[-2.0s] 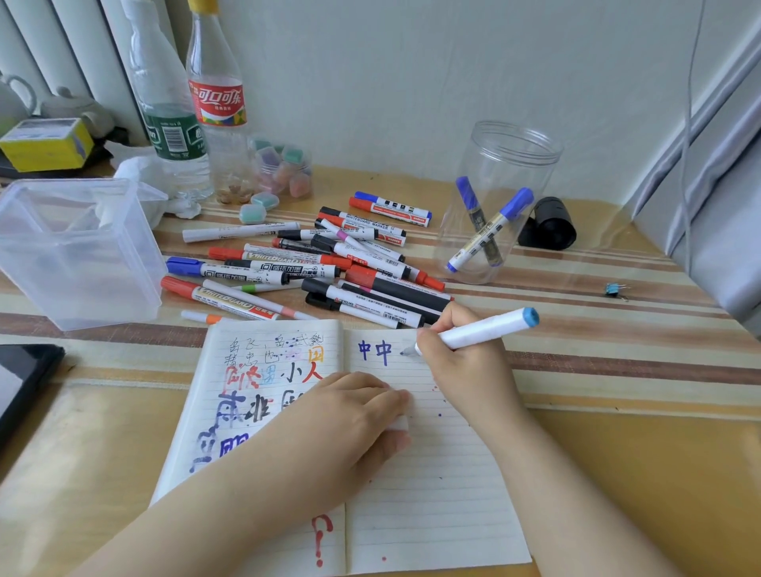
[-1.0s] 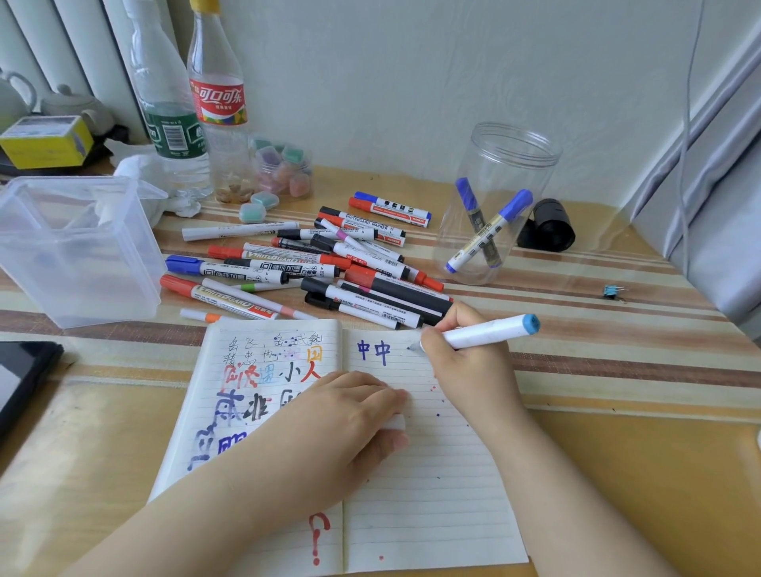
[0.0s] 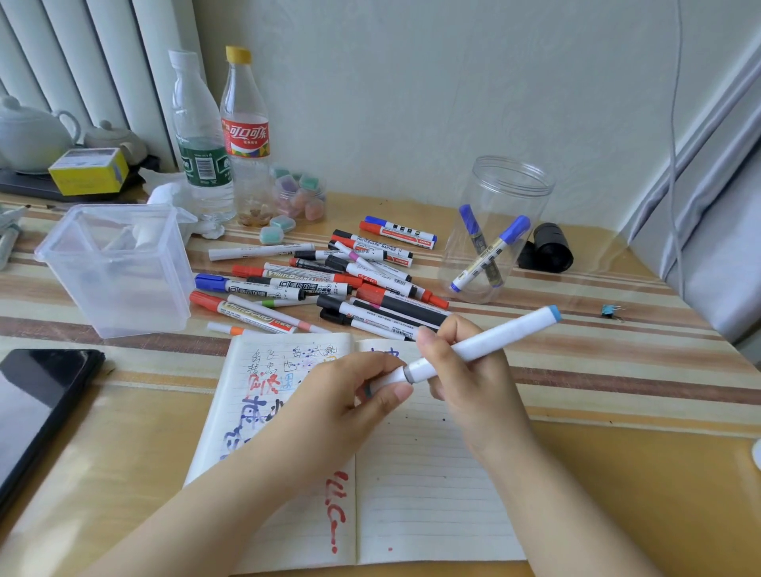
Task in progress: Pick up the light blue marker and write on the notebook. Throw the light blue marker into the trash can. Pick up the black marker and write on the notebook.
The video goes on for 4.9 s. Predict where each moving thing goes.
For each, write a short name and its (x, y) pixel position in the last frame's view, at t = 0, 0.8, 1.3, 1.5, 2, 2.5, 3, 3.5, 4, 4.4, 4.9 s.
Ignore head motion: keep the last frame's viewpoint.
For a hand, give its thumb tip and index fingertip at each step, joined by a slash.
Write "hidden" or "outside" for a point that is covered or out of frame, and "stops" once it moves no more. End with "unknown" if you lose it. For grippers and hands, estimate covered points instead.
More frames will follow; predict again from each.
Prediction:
white marker with light blue ends: (466, 350) (462, 361) (166, 355) hidden hidden hidden hidden hidden hidden hidden hidden
white marker with black cap: (367, 316) (367, 316) (367, 316) (367, 316) (367, 316) (367, 316) (367, 316) (369, 315) (371, 314) (407, 302) (479, 332)
left hand: (414, 382)/(413, 392) (414, 389)/(406, 403) (71, 403)/(72, 366) unknown
right hand: (421, 336)/(444, 367) (407, 359)/(431, 383) (303, 310)/(295, 319) outside unknown

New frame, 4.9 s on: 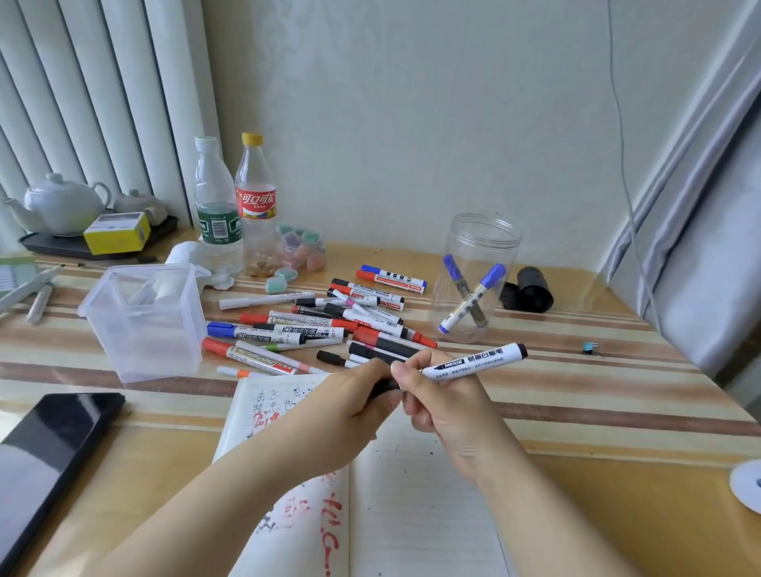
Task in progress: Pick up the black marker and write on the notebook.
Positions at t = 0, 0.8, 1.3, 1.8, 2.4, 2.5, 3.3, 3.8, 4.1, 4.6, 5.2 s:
white marker with black cap: (452, 369) (418, 414) (417, 379) (445, 375) (447, 376) (447, 377) (449, 378) (455, 380) (449, 382) (451, 379) (457, 370)
left hand: (399, 386)/(400, 398) (379, 412)/(370, 437) (363, 411)/(351, 422) (369, 458)/(366, 444) (390, 455)/(378, 436) (408, 459)/(395, 449) (401, 467)/(398, 450) (399, 467)/(398, 449) (400, 466)/(399, 446) (400, 465)/(397, 449) (391, 407)/(385, 409)
right hand: (388, 366)/(404, 380) (365, 413)/(371, 395) (424, 384)/(421, 353) (405, 364)/(407, 378) (411, 374)/(416, 387) (412, 376)/(420, 387) (418, 376)/(433, 391) (425, 383)/(438, 394) (418, 382)/(434, 396) (421, 382)/(436, 394) (423, 367)/(443, 388)

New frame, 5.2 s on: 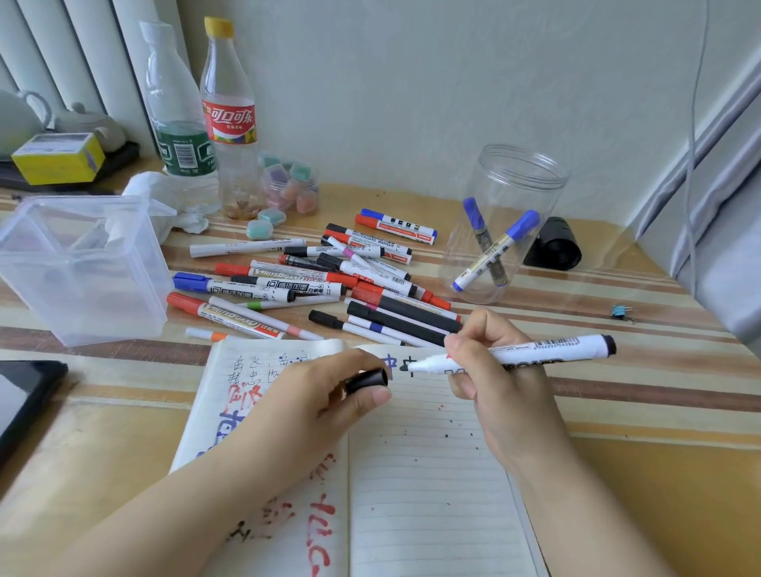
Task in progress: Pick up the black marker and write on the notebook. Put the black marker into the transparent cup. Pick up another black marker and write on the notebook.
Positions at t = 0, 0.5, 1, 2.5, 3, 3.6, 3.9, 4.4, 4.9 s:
white marker with black cap: (509, 356) (480, 367) (469, 370) (592, 96) (493, 242) stops
white marker with black cap and barcode: (364, 274) (364, 274) (364, 274) (364, 274) (364, 274) (358, 278) (367, 248) (456, 342) (420, 386)
left hand: (404, 389)/(396, 389) (406, 403)/(405, 400) (408, 391)/(395, 404) (391, 335)/(397, 330) (368, 333)/(380, 334) (356, 351)/(369, 343) (336, 329)/(338, 308) (395, 366)/(393, 376) (397, 375)/(391, 384)
right hand: (449, 342)/(472, 368) (424, 354)/(443, 381) (405, 364)/(438, 388) (596, 75)/(593, 94) (533, 148)/(531, 148) (391, 278)/(392, 265) (396, 261)/(400, 250) (420, 345)/(421, 346) (385, 401)/(389, 365)

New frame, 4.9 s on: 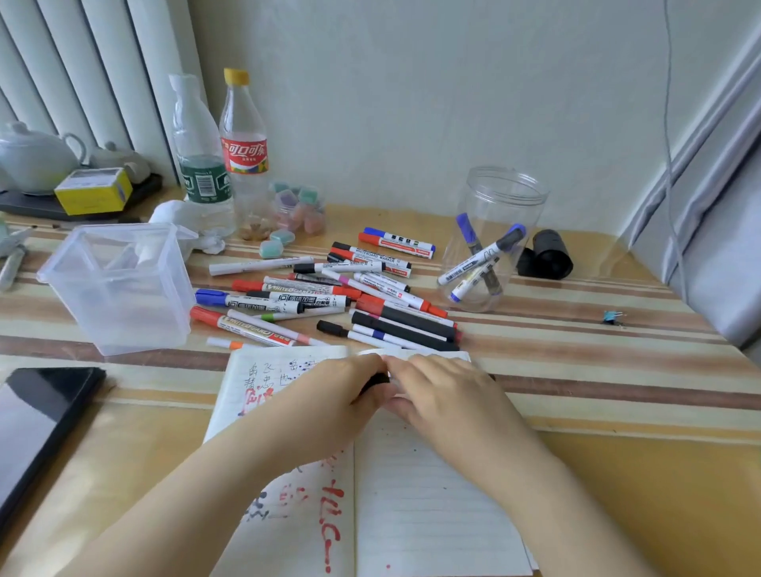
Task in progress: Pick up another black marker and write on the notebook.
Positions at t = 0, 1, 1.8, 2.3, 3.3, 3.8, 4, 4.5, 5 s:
white marker with black cap and barcode: (416, 383) (474, 320) (478, 355) (484, 356) (484, 357) (511, 328) (486, 355) (413, 430) (338, 434)
left hand: (396, 374)/(392, 383) (437, 416)/(419, 406) (427, 445)/(415, 424) (426, 445)/(418, 423) (420, 444)/(419, 422) (415, 369)/(410, 369) (420, 388)/(415, 390) (373, 455)/(368, 487) (315, 448)/(304, 477)
right hand: (386, 398)/(390, 367) (459, 334)/(434, 316) (438, 354)/(457, 366) (444, 355)/(465, 368) (448, 356)/(467, 368) (454, 321)/(482, 345) (436, 344)/(463, 371) (359, 429)/(402, 445) (338, 449)/(329, 419)

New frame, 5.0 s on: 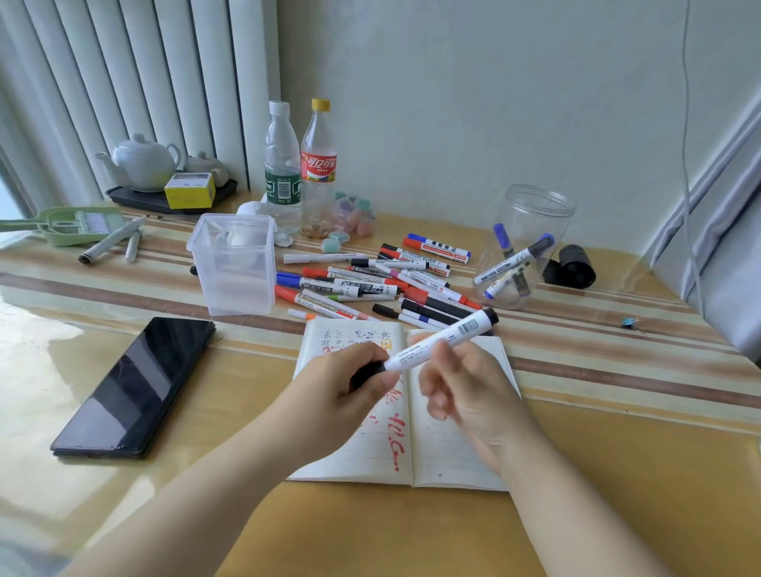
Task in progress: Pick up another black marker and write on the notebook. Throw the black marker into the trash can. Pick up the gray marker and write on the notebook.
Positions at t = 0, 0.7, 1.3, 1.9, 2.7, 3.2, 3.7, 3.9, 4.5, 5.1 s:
white marker with black cap and barcode: (426, 347) (423, 385) (116, 378) outside hidden hidden hidden hidden hidden hidden
dark gray marker: (434, 314) (434, 314) (434, 314) (434, 314) (434, 314) (434, 314) (437, 314) (438, 316) (444, 293) (470, 319)
left hand: (395, 373)/(390, 389) (370, 323)/(378, 359) (87, 391)/(78, 386) outside outside/(6, 411) (456, 332)/(463, 320) (419, 356)/(422, 354) (408, 355)/(421, 345) (420, 304)/(422, 277) (449, 342)/(432, 350)
right hand: (433, 346)/(408, 352) (423, 374)/(426, 399) (205, 358)/(211, 344) outside (57, 519)/(64, 494) (482, 326)/(477, 325) (442, 316)/(441, 306) (439, 320)/(442, 311) (446, 297)/(442, 286) (437, 337)/(438, 347)

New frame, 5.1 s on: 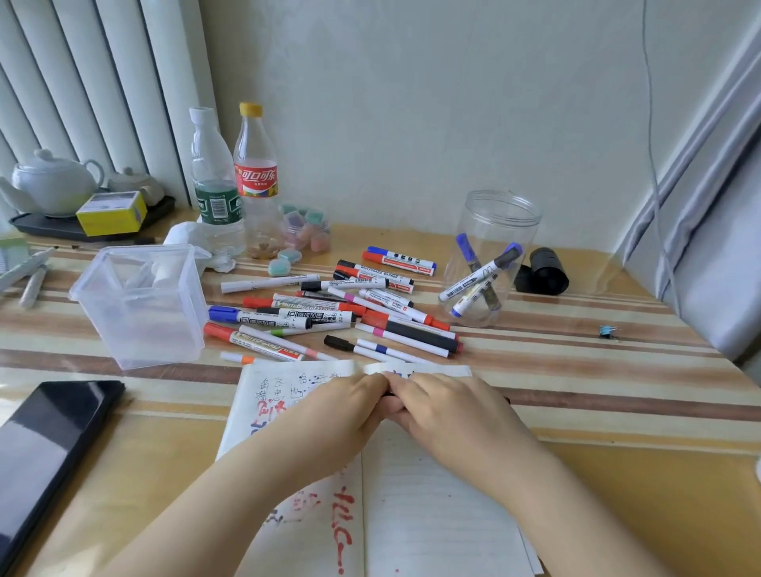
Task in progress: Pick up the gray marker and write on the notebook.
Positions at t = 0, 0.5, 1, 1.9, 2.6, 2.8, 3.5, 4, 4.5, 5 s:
dark gray marker: (428, 358) (457, 386) (494, 353) (484, 375) (481, 377) (485, 376) (486, 375) (500, 371) (494, 379) (482, 385)
left hand: (404, 389)/(388, 395) (392, 393)/(363, 388) (409, 441)/(397, 423) (416, 426)/(406, 445) (421, 466)/(407, 451) (421, 466)/(407, 451) (423, 464)/(408, 452) (430, 438)/(412, 444) (419, 408)/(417, 398) (422, 414)/(416, 419)
right hand: (390, 384)/(396, 389) (433, 387)/(436, 318) (450, 351)/(444, 346) (448, 362)/(465, 381) (447, 365)/(465, 382) (455, 368)/(471, 382) (450, 361)/(467, 381) (455, 350)/(474, 377) (447, 364)/(465, 389) (436, 374)/(460, 401)

